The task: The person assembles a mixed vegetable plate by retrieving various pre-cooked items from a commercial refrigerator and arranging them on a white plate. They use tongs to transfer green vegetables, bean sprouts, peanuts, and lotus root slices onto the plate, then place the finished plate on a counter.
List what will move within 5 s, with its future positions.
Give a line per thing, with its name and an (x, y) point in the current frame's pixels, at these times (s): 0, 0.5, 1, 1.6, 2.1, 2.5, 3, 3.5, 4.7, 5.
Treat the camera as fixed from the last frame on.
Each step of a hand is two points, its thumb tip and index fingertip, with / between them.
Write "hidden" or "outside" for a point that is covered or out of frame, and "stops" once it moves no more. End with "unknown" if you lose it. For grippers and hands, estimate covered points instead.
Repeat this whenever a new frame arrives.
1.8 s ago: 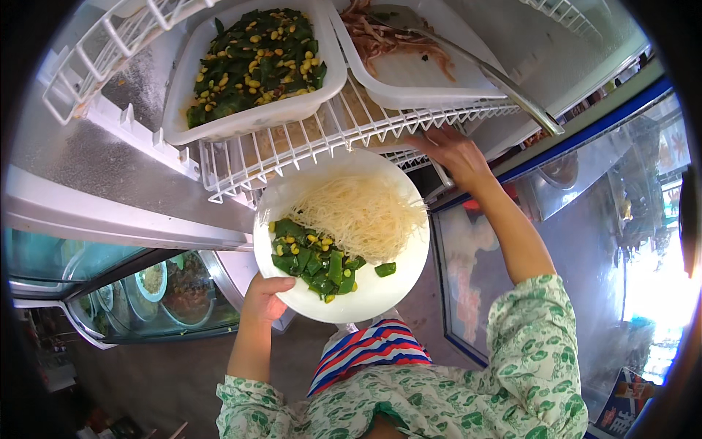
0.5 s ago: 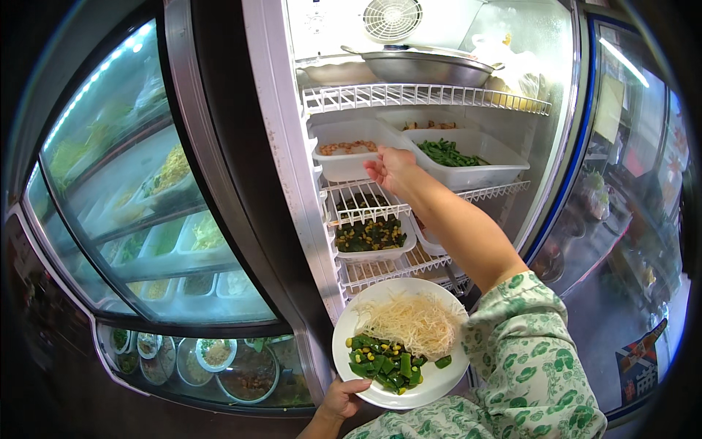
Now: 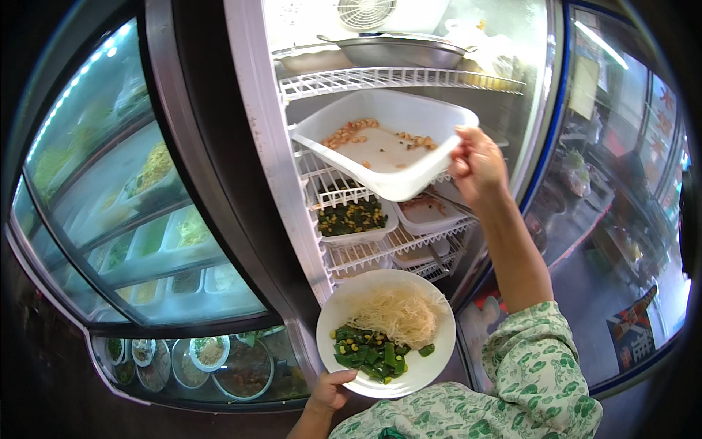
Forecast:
white plate of vegetables: (385, 334) (364, 358) (365, 386) (359, 382) (364, 362) (367, 358) (383, 375) (490, 437) (578, 266) (556, 240)
white plastic peanut tub: (384, 140) (492, 248) (524, 289) (498, 277) (494, 261) (499, 274) (527, 344) (585, 438) (635, 282) (623, 246)
left hand: (351, 373)/(354, 352) (323, 400)/(324, 373) (337, 434)/(330, 409) (335, 430)/(327, 405) (335, 410)/(329, 388) (333, 404)/(330, 380) (339, 417)/(343, 400) outside (564, 287)/(561, 283) (548, 259)/(544, 255)
right hand: (461, 128)/(459, 135) (574, 267)/(566, 263) (580, 279)/(578, 286) (553, 261)/(553, 271) (545, 245)/(547, 256) (552, 264)/(552, 275) (592, 353)/(587, 348) unknown

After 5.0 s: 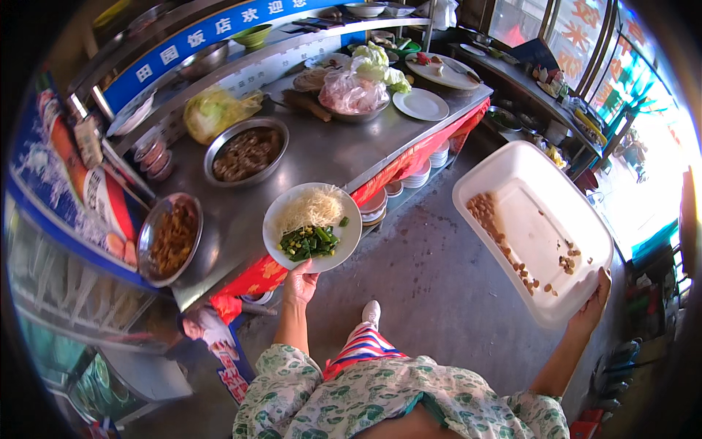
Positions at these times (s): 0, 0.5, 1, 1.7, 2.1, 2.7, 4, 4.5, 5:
white plate of vegetables: (311, 227) (314, 208) (286, 125) stops
white plastic peanut tub: (533, 230) (508, 155) (539, 156) (609, 189) (633, 198) (644, 186) (633, 155) (634, 156) (629, 144)
left hand: (308, 261)/(305, 251) (322, 221)/(324, 219) (438, 153)/(439, 156) (585, 160)/(593, 160) (620, 182)/(625, 185) (633, 180)/(636, 179) (621, 157)/(622, 152) (625, 157)/(625, 153) (628, 164)/(628, 156)
right hand: (602, 272)/(598, 274) (570, 173)/(565, 175) (578, 178)/(576, 178) (628, 210)/(627, 209) (643, 214)/(642, 215) (654, 193)/(653, 195) (642, 152)/(643, 154) (643, 163)/(642, 163) (642, 159)/(642, 156)

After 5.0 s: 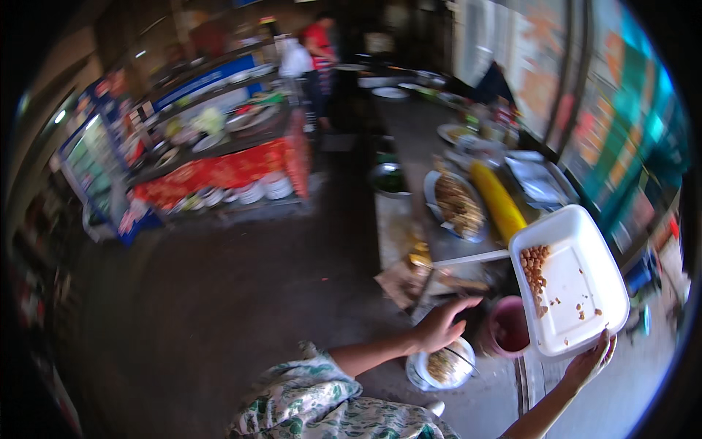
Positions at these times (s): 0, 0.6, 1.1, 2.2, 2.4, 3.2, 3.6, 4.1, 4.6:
white plastic peanut tub: (568, 281) (208, 198) (170, 160) (169, 134) (165, 133) (160, 129) stops
left hand: (461, 331)/(477, 307) (191, 336)/(202, 340) (146, 286)/(150, 288) (159, 169)/(161, 170) (166, 162)/(166, 159) (174, 154)/(173, 146) stops
right hand: (595, 344)/(605, 335) (227, 176)/(227, 178) (173, 142)/(172, 146) (169, 129)/(169, 129) (166, 129)/(165, 129) (159, 134)/(158, 133) (160, 136)/(158, 134) (157, 139)/(157, 136) (161, 131)/(159, 130)

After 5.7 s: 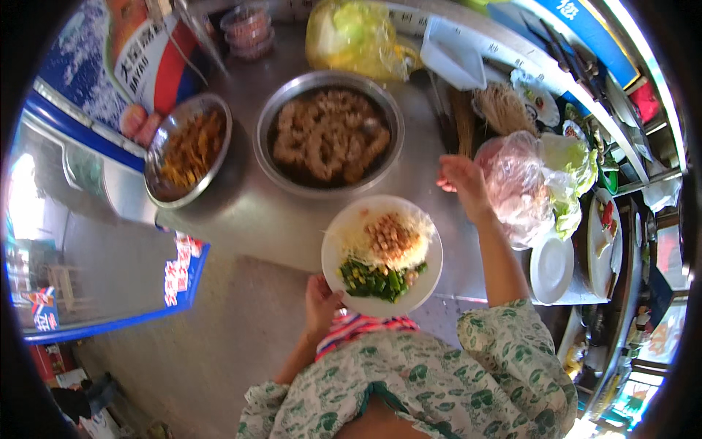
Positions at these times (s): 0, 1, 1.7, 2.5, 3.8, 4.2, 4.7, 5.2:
white plate of vegetables: (382, 256) (400, 235) stops
blue-framed glass refrigerator door: (82, 241) (82, 241) (47, 230) (230, 247) (245, 270) (250, 266) (232, 266) (216, 248)
left hand: (341, 291)/(334, 276) (297, 327)/(295, 317) (95, 319)/(84, 304) (93, 270)/(95, 259) (119, 142)/(124, 131) (139, 172)/(142, 165) (123, 215)/(127, 211) (123, 273)/(126, 272)
right hand: (450, 169)/(445, 162) (439, 263)/(444, 240) (182, 311)/(179, 297) (197, 338)/(210, 333) (223, 336)/(229, 340) (229, 336)/(234, 339) (218, 333)/(223, 335) (206, 312)/(212, 317)

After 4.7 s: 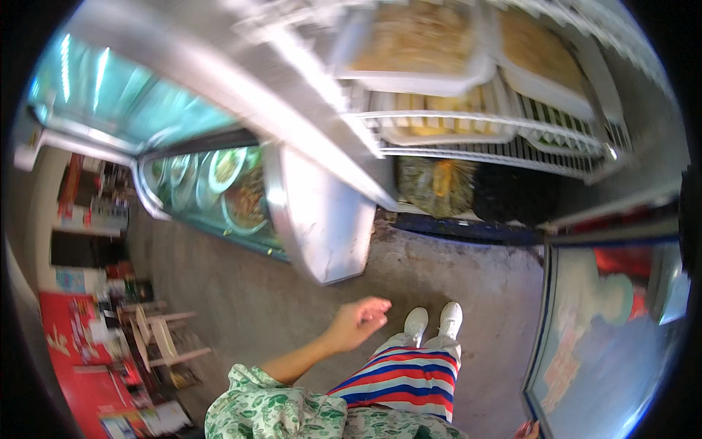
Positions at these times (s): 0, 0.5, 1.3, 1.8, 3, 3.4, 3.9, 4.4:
blue-framed glass refrigerator door: (609, 335) (622, 324) hidden hidden hidden hidden outside (320, 9)
left hand: (382, 321)/(385, 307) (352, 401)/(350, 392) (283, 333)/(290, 317) unknown
right hand: (539, 416)/(534, 415) (538, 402)/(530, 403) (495, 411)/(487, 408) (574, 325)/(569, 319) outside outside unknown

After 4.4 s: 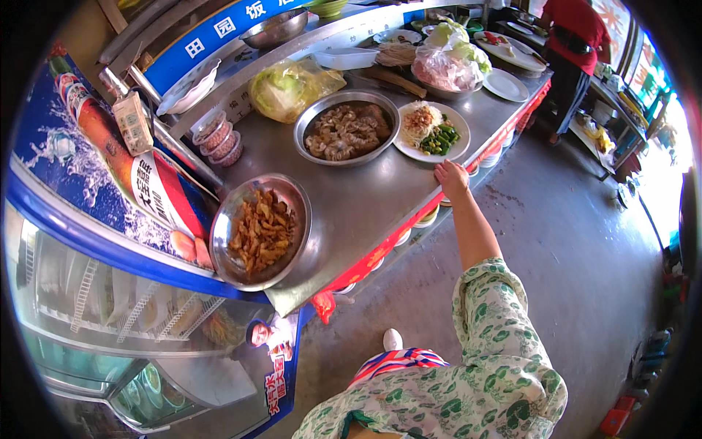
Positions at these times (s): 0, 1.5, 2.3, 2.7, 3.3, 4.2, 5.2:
white plate of vegetables: (431, 132) (350, 414) outside outside outside outside outside
blue-framed glass refrigerator door: (126, 329) (126, 329) (126, 329) (129, 352) outside hidden hidden
long metal tongs: (150, 255) (150, 255) (150, 255) (150, 255) (150, 255) (150, 255) (206, 298)
left hand: (233, 435)/(243, 429) outside outside outside outside outside outside
right hand: (447, 159)/(447, 161) (377, 433)/(354, 425) outside outside outside outside outside

